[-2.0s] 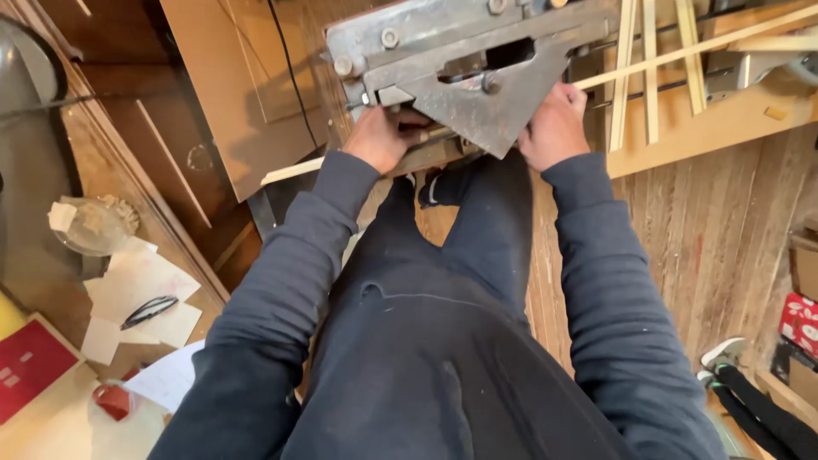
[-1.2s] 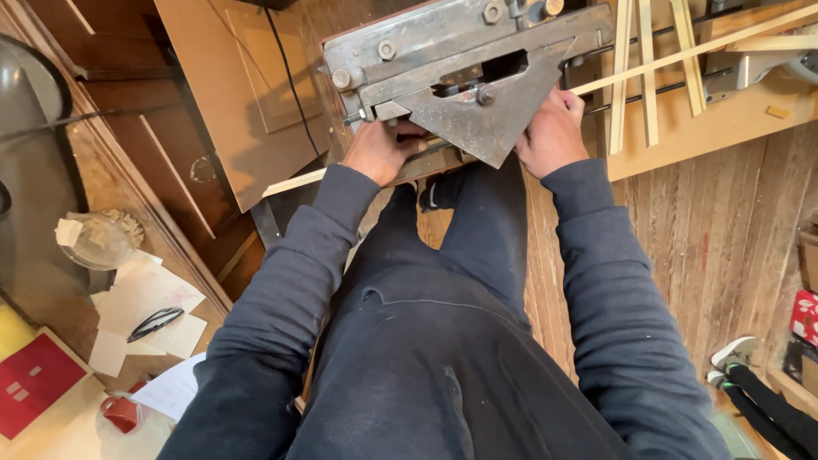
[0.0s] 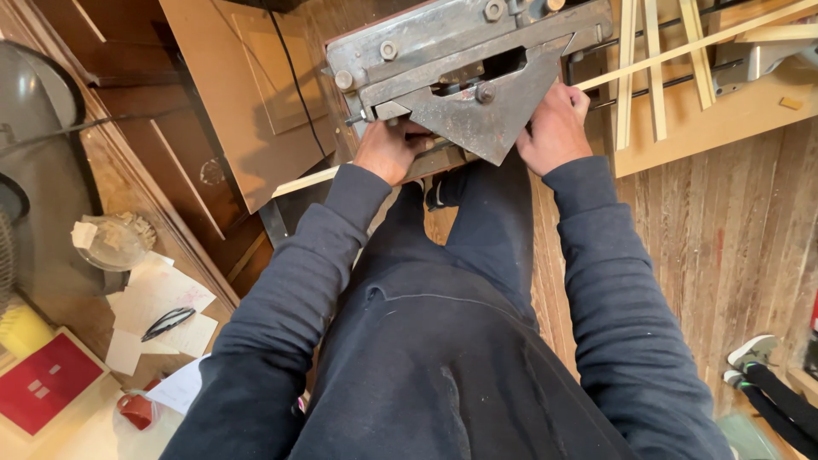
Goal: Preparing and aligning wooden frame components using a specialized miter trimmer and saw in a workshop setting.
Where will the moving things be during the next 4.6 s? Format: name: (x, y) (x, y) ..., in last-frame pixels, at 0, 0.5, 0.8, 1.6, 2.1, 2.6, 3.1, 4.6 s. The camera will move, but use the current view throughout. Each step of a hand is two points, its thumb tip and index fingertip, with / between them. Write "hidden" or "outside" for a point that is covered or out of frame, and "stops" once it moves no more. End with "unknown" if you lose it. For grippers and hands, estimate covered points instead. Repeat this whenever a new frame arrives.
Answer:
long wooden molding strip: (658, 59) (659, 59) (664, 59) (673, 66) (690, 68) (684, 77) (679, 79) (583, 39)
short mitered wooden frame piece: hidden hidden hidden (333, 175) (313, 196) (340, 234) (378, 216) (491, 267)
left hand: (429, 143)/(427, 133) (430, 143)/(427, 133) (429, 143)/(425, 130) (390, 159)/(392, 145) (382, 170)/(381, 158) (311, 195)/(336, 176) (370, 233)/(373, 205) (560, 306)/(568, 274)
right hand: (518, 126)/(513, 106) (516, 126)/(511, 109) (512, 130)/(512, 108) (516, 130)/(514, 110) (516, 137)/(512, 109) (512, 122)/(506, 99) (524, 127)/(516, 102) (591, 251)/(584, 245)

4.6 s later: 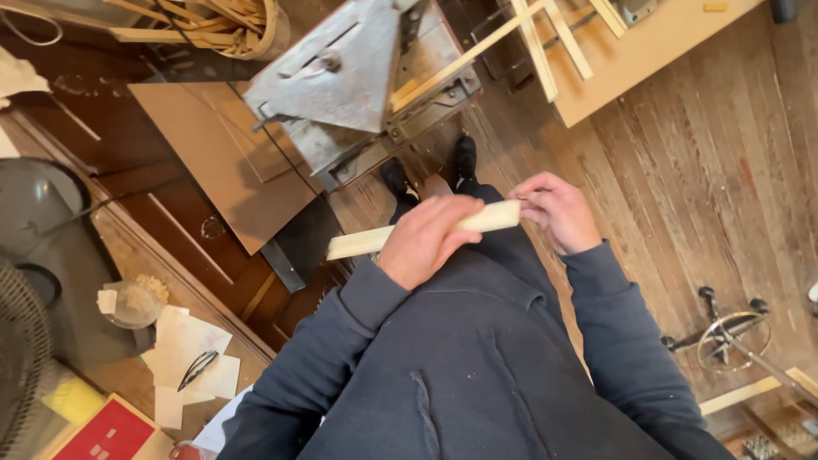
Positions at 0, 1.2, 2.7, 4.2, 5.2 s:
short mitered wooden frame piece: (424, 230) (561, 142) (540, 91) (588, 106) (552, 116)
short mitered wooden frame piece: hidden (569, 128) (648, 83) (573, 92) (536, 102)
left hand: (476, 241)/(474, 209) (540, 93)/(554, 98) (558, 105)/(555, 110) (474, 80)/(438, 86) (466, 106)/(467, 97)
right hand: (527, 194)/(520, 192) (607, 183)/(589, 194) (641, 155)/(630, 161) (616, 168)/(604, 175) (598, 166)/(587, 174)

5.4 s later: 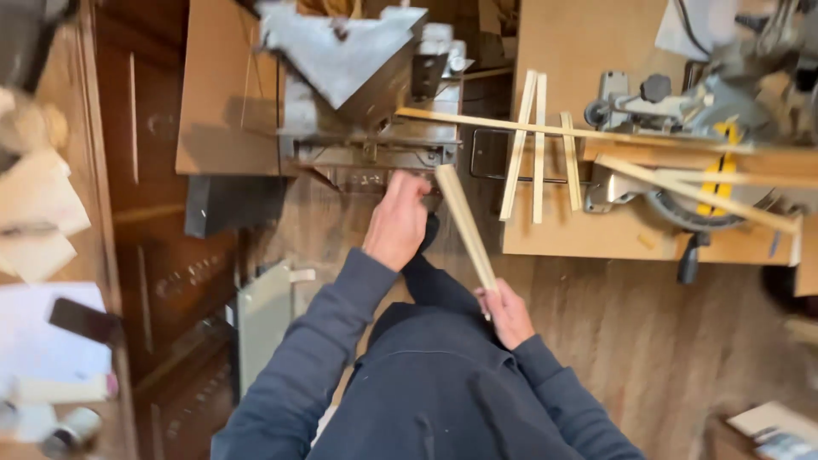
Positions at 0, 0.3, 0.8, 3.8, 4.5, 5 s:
short mitered wooden frame piece: (469, 233) (384, 329) (373, 437) hidden (402, 356) (372, 451)
short mitered wooden frame piece: (461, 230) (388, 320) hidden (492, 106) (418, 282) (398, 400)
left hand: (418, 202)/(423, 189) (408, 353)/(415, 336) (384, 430)/(393, 427) unknown
right hand: (492, 290)/(482, 293) (449, 356)/(451, 359) (478, 361)/(482, 354) (483, 129)/(477, 126) (421, 291)/(413, 291) (360, 427)/(357, 418)

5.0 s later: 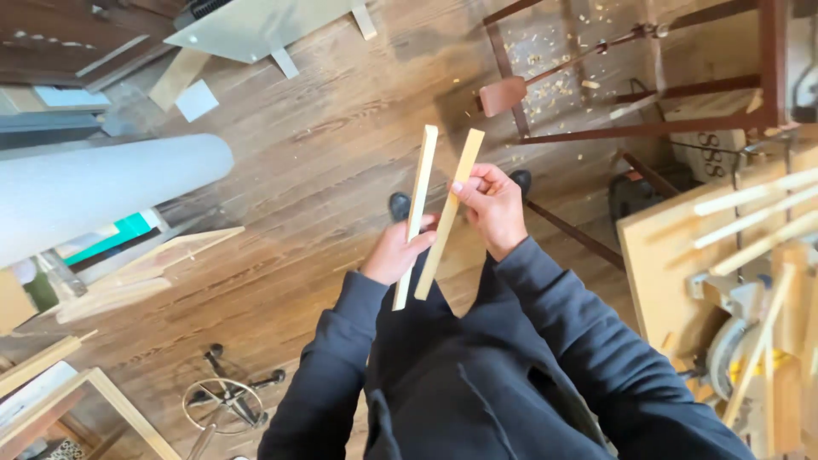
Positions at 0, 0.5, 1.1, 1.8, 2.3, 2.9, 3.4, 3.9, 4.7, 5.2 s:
short mitered wooden frame piece: (415, 215) (426, 198) (536, 195) (590, 109) (761, 60) (703, 45) outside outside outside outside
short mitered wooden frame piece: (450, 212) (457, 169) (516, 161) (688, 260) (722, 229) (762, 226) stops
left hand: (435, 234)/(441, 223) (463, 219)/(467, 216) (564, 246)/(565, 228) (605, 126)/(593, 141) (782, 57)/(735, 102) (696, 81)/(684, 95) outside outside outside outside
right hand: (458, 186)/(463, 175) (620, 127)/(614, 137) (556, 303)/(537, 287) (663, 305)/(650, 298) (707, 274)/(692, 276) outside outside outside outside outside

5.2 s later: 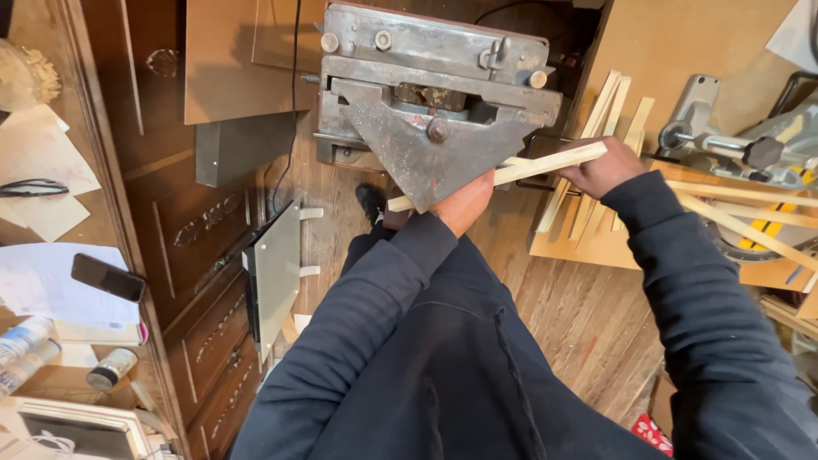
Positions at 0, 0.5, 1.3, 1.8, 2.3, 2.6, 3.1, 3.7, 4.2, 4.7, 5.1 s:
long wooden molding strip: (652, 181) (676, 189) (682, 184) (677, 184) (683, 190) (676, 187) (658, 182) stops
left hand: (483, 170)/(486, 151) (484, 170)/(483, 165) (492, 172)/(488, 170) (492, 171)/(481, 165) (490, 173)/(484, 163) (490, 169)/(481, 158) (489, 167)/(480, 167) (488, 167)/(480, 166) (486, 169)/(479, 165) (487, 166)/(480, 166) (488, 169)/(478, 159)
right hand: (557, 168)/(560, 156) (533, 165)/(548, 159) (521, 155)/(526, 159) (521, 158)/(523, 159) (526, 158)/(524, 155) (522, 157)/(524, 157) (506, 155)/(530, 160) stops

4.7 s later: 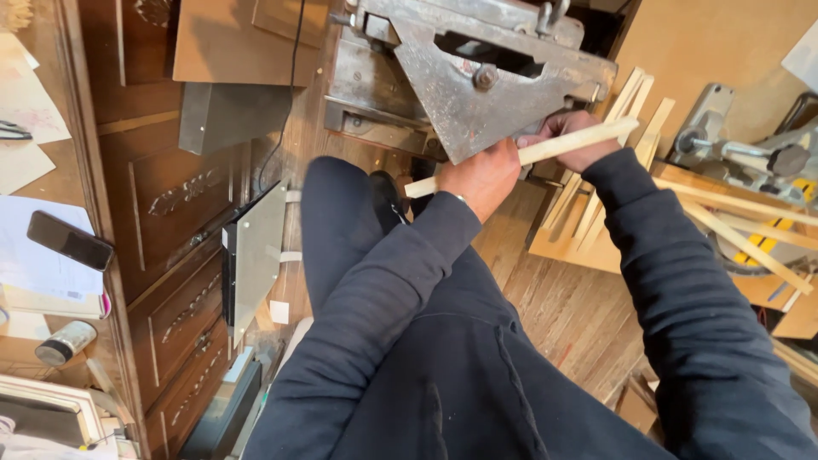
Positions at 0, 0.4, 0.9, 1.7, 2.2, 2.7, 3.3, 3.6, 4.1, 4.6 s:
long wooden molding strip: (671, 187) (671, 190) (674, 190) (672, 191) (658, 237) (561, 306) (455, 312) (430, 339) (467, 254) (497, 150)
short mitered wooden frame piece: (524, 156) (524, 160) (521, 158) (522, 159) (469, 246) (377, 176) (107, 129) (264, 262) (226, 113) (268, 15)
left hand: (504, 155)/(496, 154) (503, 158)/(494, 148) (505, 155)/(495, 153) (505, 158)/(495, 157) (446, 252)/(456, 230) (408, 251)/(402, 233) (204, 197)/(215, 202) (235, 271)/(245, 252) (231, 172)/(228, 162) (265, 79)/(266, 65)
right hand: (522, 145)/(548, 154) (523, 146)/(547, 156) (522, 146)/(543, 154) (523, 146)/(546, 155) (584, 196)/(587, 222) (511, 250)/(509, 283) (412, 261)/(410, 291) (368, 261)/(368, 279) (444, 258)/(458, 242) (516, 152)/(519, 142)

